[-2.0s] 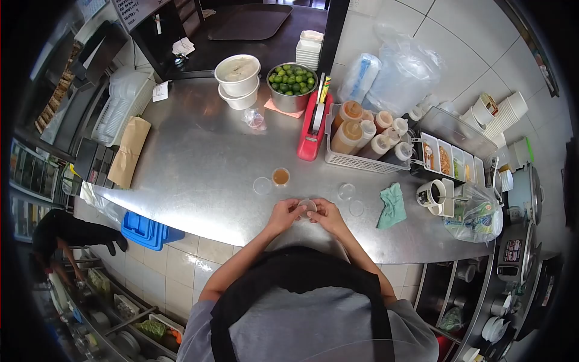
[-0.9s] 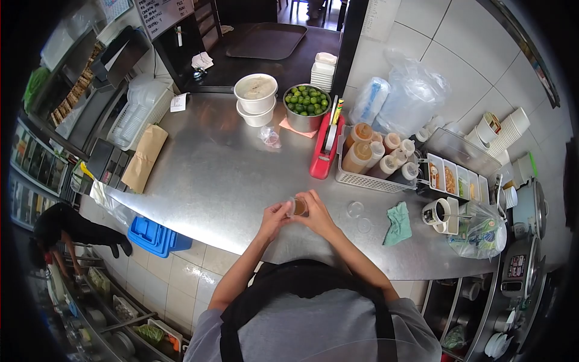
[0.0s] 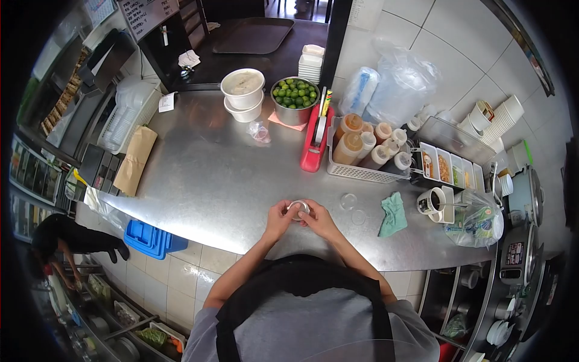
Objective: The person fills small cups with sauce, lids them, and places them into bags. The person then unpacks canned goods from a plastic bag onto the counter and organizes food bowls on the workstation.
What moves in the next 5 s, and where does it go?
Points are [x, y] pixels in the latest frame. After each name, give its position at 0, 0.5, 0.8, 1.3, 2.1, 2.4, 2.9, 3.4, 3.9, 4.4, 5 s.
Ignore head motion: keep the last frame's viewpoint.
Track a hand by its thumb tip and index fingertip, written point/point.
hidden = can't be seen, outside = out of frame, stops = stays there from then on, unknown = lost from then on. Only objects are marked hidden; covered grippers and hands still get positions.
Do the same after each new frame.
small clear cup of brown sauce: [299, 211] [310, 214] [310, 217] hidden hidden hidden hidden [308, 209] stops
small clear plastic lid: [299, 209] [310, 213] [310, 216] hidden hidden hidden hidden [308, 209] stops
small clear portion cup: [348, 201] [348, 201] [350, 199] [332, 193] [317, 214] [316, 213] [315, 212] [317, 218] [316, 210] [312, 194] [308, 190]
squeeze bottle of orange sauce: [398, 138] [398, 138] [398, 138] [398, 138] [407, 139] [451, 149] [388, 202] [380, 201] [361, 198] [359, 189] [354, 176]
left hand: [297, 204]/[297, 206] [309, 208]/[307, 207] [311, 212]/[307, 210] [323, 203]/[321, 188] [317, 223]/[321, 210] [316, 222]/[318, 210] [314, 227]/[315, 215] [313, 230]/[307, 215] [317, 229]/[315, 205] [316, 208]/[309, 181] [311, 201]/[306, 177]
right hand: [300, 211]/[297, 205] [339, 198]/[345, 186] [346, 206]/[352, 191] [329, 202]/[334, 183] [408, 146]/[413, 128] [460, 151]/[488, 142] [409, 198]/[399, 191] [392, 198]/[380, 192] [379, 193]/[391, 185] [347, 194]/[368, 177] [345, 181]/[335, 169]

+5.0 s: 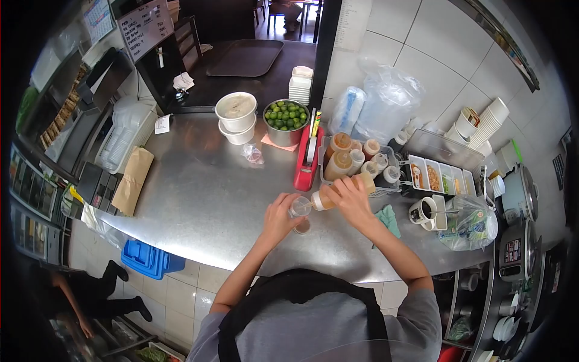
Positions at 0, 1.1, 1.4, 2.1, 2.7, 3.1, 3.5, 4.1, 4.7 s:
small clear portion cup: [301, 207] [302, 206] [303, 207] [313, 207] [302, 216] [303, 218] [306, 218] [307, 222] [308, 217]
small clear plastic lid: hidden hidden hidden hidden hidden hidden hidden [292, 225] [297, 213]
squeeze bottle of orange sauce: [344, 192] [344, 185] [346, 185] [355, 203] [399, 147] [386, 152] stops
left hand: [305, 218]/[299, 196] [307, 217]/[301, 195] [308, 217]/[301, 195] [318, 220]/[312, 195] [309, 230]/[301, 205] [310, 231]/[304, 206] [310, 229]/[306, 206] [308, 235]/[310, 209] [295, 212]/[303, 217]
right hand: [336, 197]/[326, 187] [335, 192]/[326, 182] [337, 192]/[329, 183] [348, 213]/[352, 189] [394, 149]/[408, 137] [397, 165]/[405, 145] [375, 232]/[383, 228] [318, 215]/[310, 222] [319, 212]/[312, 218]

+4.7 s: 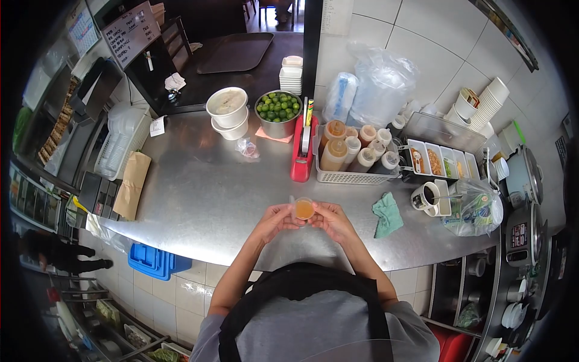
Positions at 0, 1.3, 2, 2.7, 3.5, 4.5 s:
small clear plastic lid: [293, 205] [307, 207] [299, 208] [301, 206] [299, 207] [297, 203]
green cleaning cloth: [387, 214] [387, 214] [387, 214] [387, 214] [387, 214] [349, 226]
left hand: [291, 205]/[300, 209] [292, 207]/[290, 205] [295, 208]/[294, 201] [296, 206]/[299, 200] [295, 205]/[296, 196] [339, 224]/[346, 209]
right hand: [315, 203]/[308, 209] [310, 205]/[308, 201] [304, 210]/[302, 202] [303, 211]/[307, 197] [314, 204]/[316, 198] [355, 225]/[354, 212]

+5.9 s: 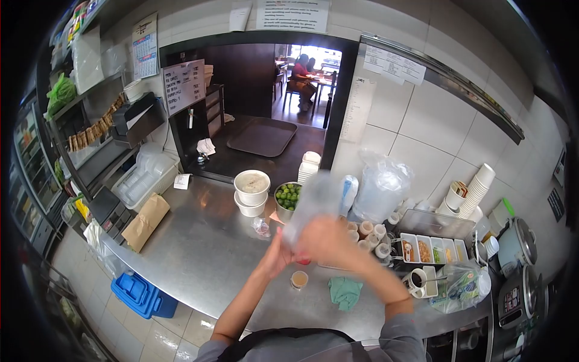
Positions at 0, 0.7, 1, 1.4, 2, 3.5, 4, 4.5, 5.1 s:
small clear portion cup: [299, 280] [299, 280] [299, 280] [299, 280] [298, 279] hidden [270, 282] stops
small clear plastic lid: [299, 279] [299, 279] [299, 279] [299, 279] [297, 278] hidden [269, 281] stops
small clear plastic bag: [310, 206] [311, 308] [307, 306] [296, 311] [263, 290] [269, 279] [268, 281] [270, 281] [261, 281]
small green lime: hidden hidden hidden hidden hidden hidden hidden [301, 190] [260, 282]
left hand: [294, 236]/[299, 224] [302, 301]/[304, 300] [290, 299]/[299, 301] [278, 301]/[278, 311] [252, 288]/[250, 287] [261, 278]/[268, 264] [260, 289]/[266, 279] [262, 289]/[264, 273] [255, 291]/[261, 271]
right hand: [308, 255]/[305, 247] [335, 290]/[315, 296] [324, 294]/[313, 302] [330, 311]/[318, 315] [299, 290]/[299, 272] [273, 283]/[271, 278] [300, 195]/[295, 186] [298, 192]/[300, 183] [259, 288]/[254, 282]

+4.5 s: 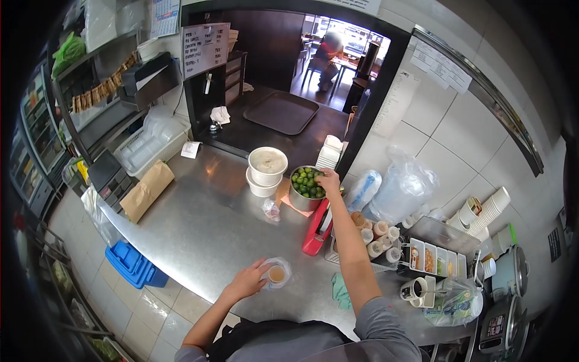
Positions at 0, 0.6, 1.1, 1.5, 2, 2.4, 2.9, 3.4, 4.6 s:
small green lime: [320, 177] [266, 274] hidden hidden hidden [267, 271] hidden hidden hidden
left hand: [266, 281]/[271, 264] [259, 281]/[268, 261] [260, 284]/[269, 257] [269, 283]/[280, 255] [273, 281]/[281, 256] [268, 287]/[267, 250] [284, 281]/[281, 263] [283, 284]/[283, 270] [291, 291]/[290, 262]
right hand: [316, 178]/[320, 169] [264, 280]/[260, 273] [261, 277]/[261, 271] [281, 267]/[281, 266] [288, 269]/[290, 270] [290, 265]/[284, 257] [295, 252]/[291, 246] [283, 252]/[281, 246] [275, 280]/[278, 254]

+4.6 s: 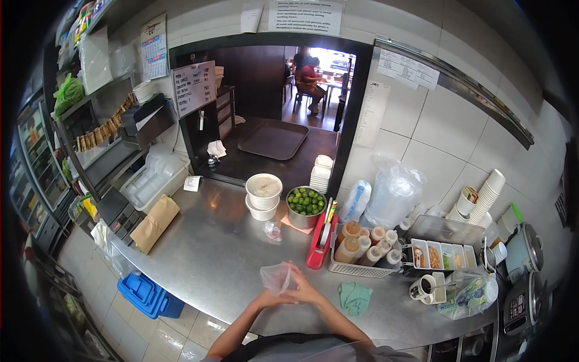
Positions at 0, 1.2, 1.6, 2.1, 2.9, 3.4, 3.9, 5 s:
small clear plastic bag: [277, 279] [298, 289] [298, 296] [296, 300] [312, 313] [308, 284] [311, 274] [297, 296]
left hand: [296, 301]/[293, 275] [297, 293]/[295, 286] [299, 293]/[298, 287] [293, 301]/[292, 298] [307, 306]/[309, 302] [302, 283]/[303, 277] [304, 275]/[306, 268] [298, 285]/[303, 285]
right hand: [281, 292]/[281, 268] [295, 292]/[292, 287] [299, 295]/[294, 284] [307, 302]/[308, 297] [315, 293]/[318, 293] [323, 271]/[321, 282] [305, 281]/[309, 274] [306, 287]/[307, 279]

